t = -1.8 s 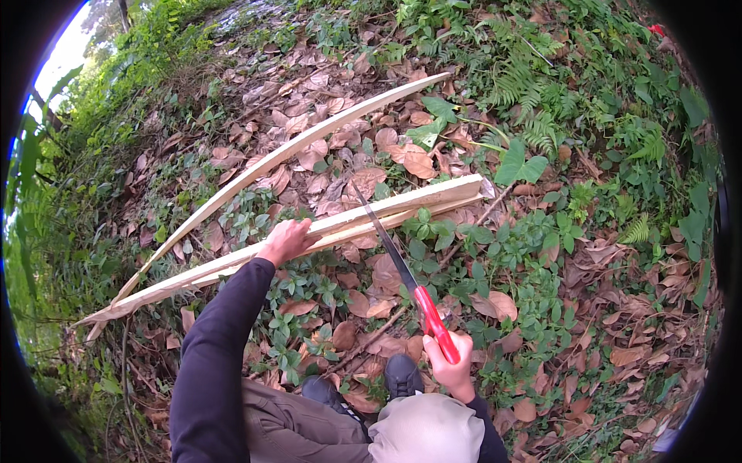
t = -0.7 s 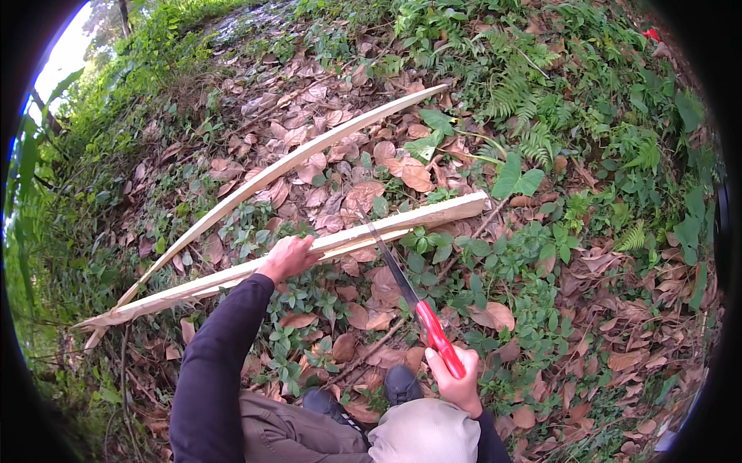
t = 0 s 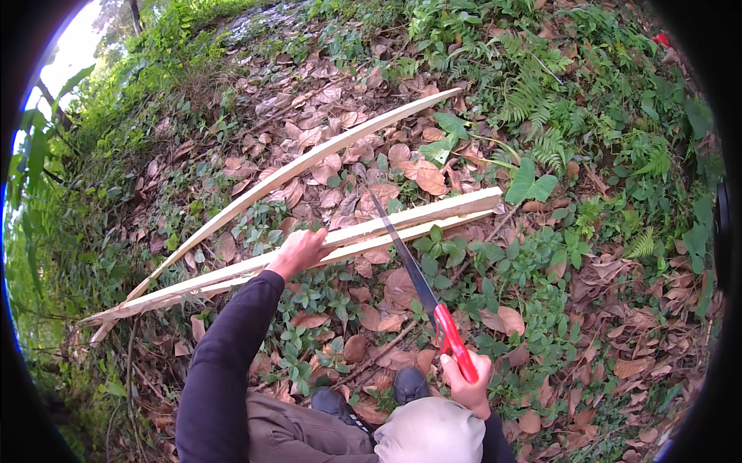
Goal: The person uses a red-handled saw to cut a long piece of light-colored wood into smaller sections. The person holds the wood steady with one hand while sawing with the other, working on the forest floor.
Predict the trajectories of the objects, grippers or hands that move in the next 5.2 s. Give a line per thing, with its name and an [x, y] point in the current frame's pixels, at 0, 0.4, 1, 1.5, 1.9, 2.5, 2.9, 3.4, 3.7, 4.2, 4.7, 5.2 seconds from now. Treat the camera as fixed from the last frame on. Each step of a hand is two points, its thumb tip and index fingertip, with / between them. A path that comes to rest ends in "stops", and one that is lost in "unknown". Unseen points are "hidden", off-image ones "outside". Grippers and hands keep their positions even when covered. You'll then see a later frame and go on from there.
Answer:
red-handled hand saw: [430, 300] [424, 300] [429, 303] [421, 291] [431, 293] [421, 285] [416, 298] [422, 305] [417, 289] [439, 299] [420, 296] [419, 303]
right hand: [444, 359]/[447, 369] [436, 354]/[439, 367] [441, 359]/[446, 373] [431, 345]/[439, 358] [444, 344]/[449, 359] [433, 342]/[438, 356] [423, 361]/[437, 374] [436, 356]/[444, 374] [432, 340]/[437, 357] [451, 353]/[452, 367] [426, 352]/[437, 367] [427, 357]/[435, 373]

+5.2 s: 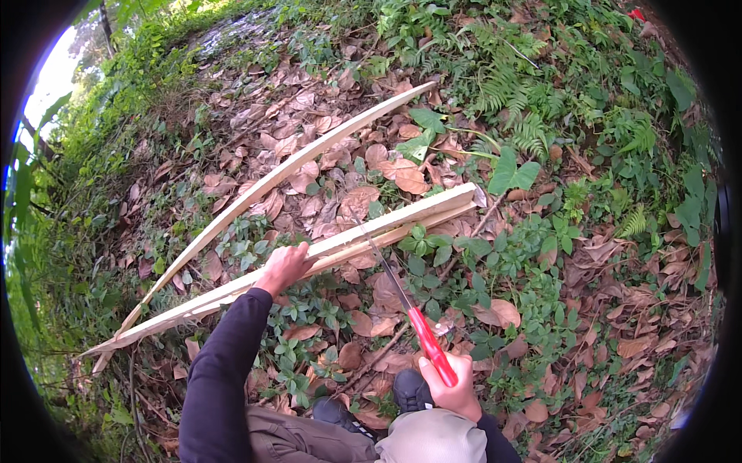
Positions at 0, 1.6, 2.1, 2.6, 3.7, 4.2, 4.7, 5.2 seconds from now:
red-handled hand saw: [409, 307] [432, 306] [407, 310] [403, 299] [396, 302] [409, 305] [396, 300] [385, 285]
long wide pale wood plank: [320, 249] [312, 250] [320, 255] [324, 248] [322, 238] [336, 251] stops
left hand: [314, 260]/[301, 253] [315, 265]/[290, 255] [322, 270]/[298, 260] [328, 258]/[304, 251] [324, 250]/[304, 241] [331, 266]/[325, 238] [337, 269]/[320, 244] [336, 266]/[317, 251]
right hand: [422, 361]/[432, 376] [441, 367]/[444, 377] [419, 361]/[429, 372] [413, 352]/[423, 362] [409, 351]/[416, 360] [419, 358]/[427, 369] [407, 350]/[417, 362] [399, 336]/[407, 346]

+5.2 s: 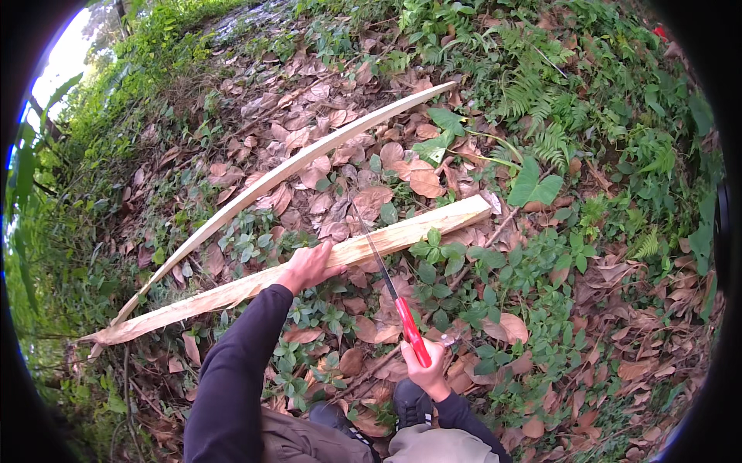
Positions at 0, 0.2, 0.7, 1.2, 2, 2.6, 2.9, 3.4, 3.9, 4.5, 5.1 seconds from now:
red-handled hand saw: [394, 293] [407, 311] [398, 296] [396, 292] [397, 297] [396, 290] [396, 292] [393, 284] [404, 305] [404, 284] [397, 287]
right hand: [405, 346]/[412, 358] [413, 356]/[418, 365] [404, 344]/[410, 353] [406, 347]/[409, 355] [402, 345]/[408, 350] [407, 339]/[410, 347] [406, 339]/[409, 345] [405, 335]/[410, 345] [415, 347]/[420, 356] [413, 336]/[418, 343] [408, 335]/[413, 342]

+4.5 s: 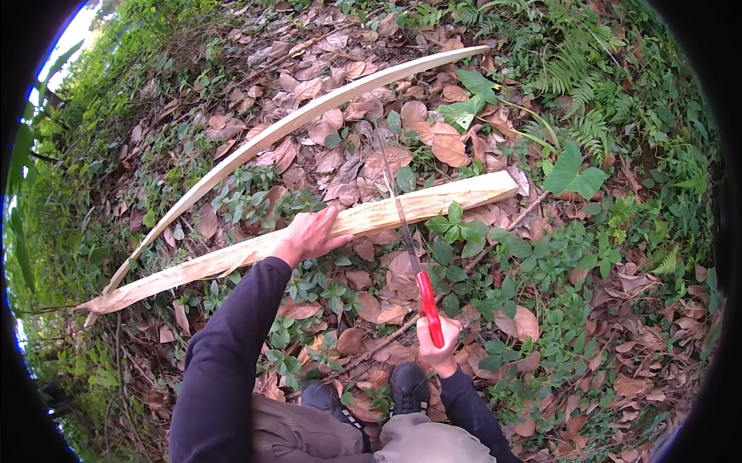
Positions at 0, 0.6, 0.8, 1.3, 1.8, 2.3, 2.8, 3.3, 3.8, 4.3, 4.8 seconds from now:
red-handled hand saw: [416, 263] [407, 265] [435, 284] [409, 281] [422, 270] [480, 259] [411, 277] [535, 288] [420, 282] [414, 282] [411, 285]
right hand: [420, 322]/[425, 330] [414, 319]/[419, 328] [437, 331]/[439, 339] [410, 336]/[413, 341] [427, 322]/[427, 329] [460, 312]/[460, 318] [418, 336]/[420, 341] [500, 336]/[497, 343] [425, 342]/[427, 347] [418, 340]/[421, 344] [417, 342]/[422, 349]

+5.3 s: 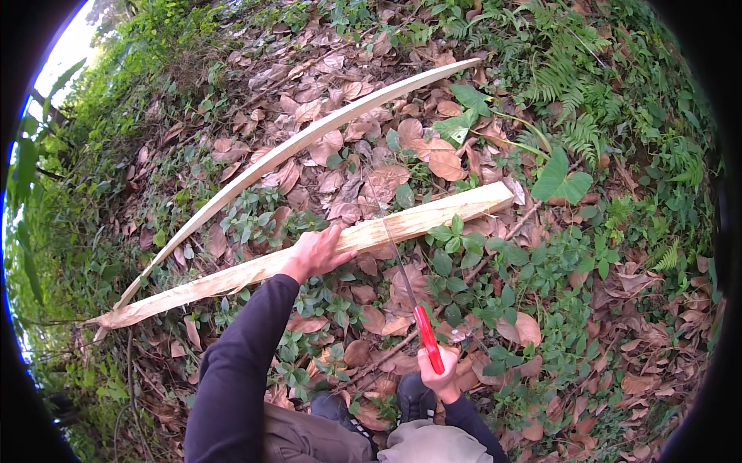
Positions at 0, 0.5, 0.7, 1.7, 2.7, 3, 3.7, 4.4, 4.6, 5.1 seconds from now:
red-handled hand saw: [414, 300] [405, 279] [419, 314] [414, 299] [407, 286] [420, 316] [422, 325] [409, 288] [413, 301] [407, 288]
right hand: [419, 350]/[425, 358] [415, 336]/[420, 345] [423, 357]/[428, 366] [422, 351]/[425, 360] [419, 345]/[422, 351] [426, 364]/[429, 371] [428, 369]/[428, 375] [418, 341]/[420, 350] [421, 357]/[423, 363] [418, 346]/[421, 353]

